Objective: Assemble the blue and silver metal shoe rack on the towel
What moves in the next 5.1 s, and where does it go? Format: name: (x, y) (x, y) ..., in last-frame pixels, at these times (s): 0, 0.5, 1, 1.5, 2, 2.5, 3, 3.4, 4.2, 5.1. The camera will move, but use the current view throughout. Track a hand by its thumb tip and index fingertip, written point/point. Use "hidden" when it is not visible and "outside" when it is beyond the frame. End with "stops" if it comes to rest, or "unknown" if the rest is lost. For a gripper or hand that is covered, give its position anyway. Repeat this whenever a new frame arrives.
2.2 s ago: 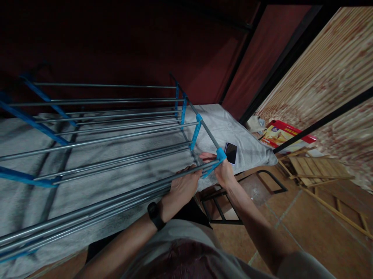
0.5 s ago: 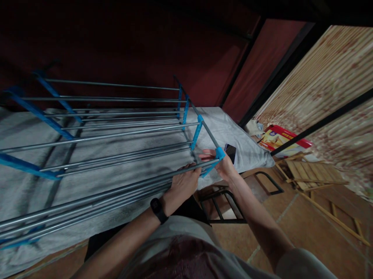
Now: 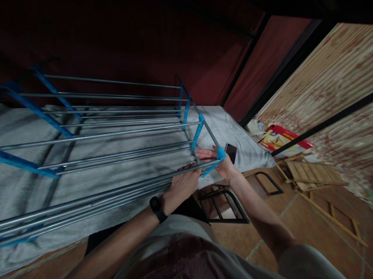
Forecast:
blue and silver metal shoe rack: (128, 140) (128, 140) (129, 140) (129, 146) (128, 147) (128, 148) (126, 143) (129, 142) stops
left hand: (196, 173)/(201, 170) (195, 174)/(201, 169) (195, 174)/(201, 169) (196, 176)/(200, 172) (197, 177)/(201, 173) (195, 181)/(198, 172) (172, 190)/(182, 178) (170, 186)/(181, 176) (171, 183)/(181, 175) (172, 183)/(181, 176)
right hand: (212, 147)/(200, 153) (213, 148)/(200, 153) (213, 148)/(200, 152) (215, 151)/(204, 154) (215, 152)/(206, 154) (215, 152)/(206, 155) (214, 149)/(206, 153) (215, 148)/(205, 154) (214, 149)/(208, 157) (216, 148)/(207, 160)

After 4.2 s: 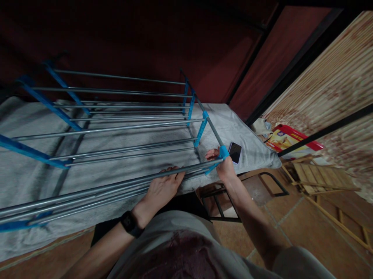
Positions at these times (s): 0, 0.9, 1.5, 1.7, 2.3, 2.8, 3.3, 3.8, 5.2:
left hand: (174, 179)/(184, 171) (175, 178)/(184, 172) (178, 180)/(183, 176) (177, 182)/(183, 176) (177, 183)/(181, 178) (196, 178)/(204, 165) (196, 168)/(205, 159) stops
right hand: (218, 146)/(211, 154) (220, 146)/(210, 157) (220, 150)/(212, 157) (219, 151)/(212, 157) (220, 150)/(212, 155) (224, 144)/(214, 149) stops

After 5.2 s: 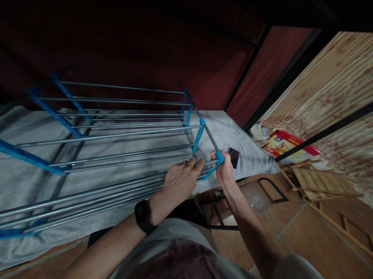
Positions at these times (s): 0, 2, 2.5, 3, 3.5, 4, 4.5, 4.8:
blue and silver metal shoe rack: (132, 143) (135, 150) (126, 154) (131, 153) (131, 155) stops
left hand: (192, 172)/(202, 162) (186, 178)/(187, 175) (190, 199)/(201, 187) (4, 269)/(10, 257) (24, 233)/(25, 225) (27, 234)/(25, 229) (22, 230)/(23, 229) (24, 231)/(24, 228)
right hand: (223, 151)/(214, 155) (228, 154)/(223, 156) unknown

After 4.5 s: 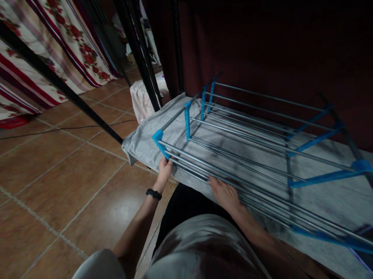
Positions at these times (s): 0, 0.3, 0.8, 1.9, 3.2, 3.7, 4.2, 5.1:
blue and silver metal shoe rack: (234, 150) (234, 150) (234, 150) (234, 151) (241, 142) (235, 143) stops
right hand: (210, 184)/(208, 179) (211, 184)/(208, 178) (210, 184)/(208, 178) (207, 182)/(209, 182) (210, 181)/(207, 178) (257, 224)/(249, 220) (300, 228)/(297, 226) (302, 226)/(300, 235)

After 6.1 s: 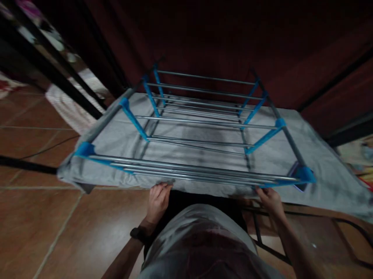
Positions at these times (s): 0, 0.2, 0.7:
left hand: (167, 191)/(171, 186) (118, 189)/(114, 183) (130, 175)/(130, 173)

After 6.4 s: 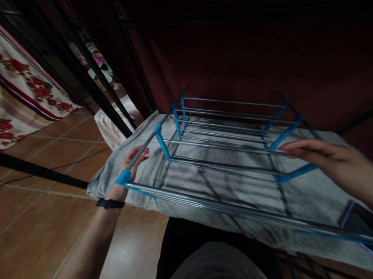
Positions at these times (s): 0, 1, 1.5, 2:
left hand: (146, 155)/(145, 148) (169, 135)/(165, 127) (164, 135)/(165, 139) (164, 136)/(164, 131)

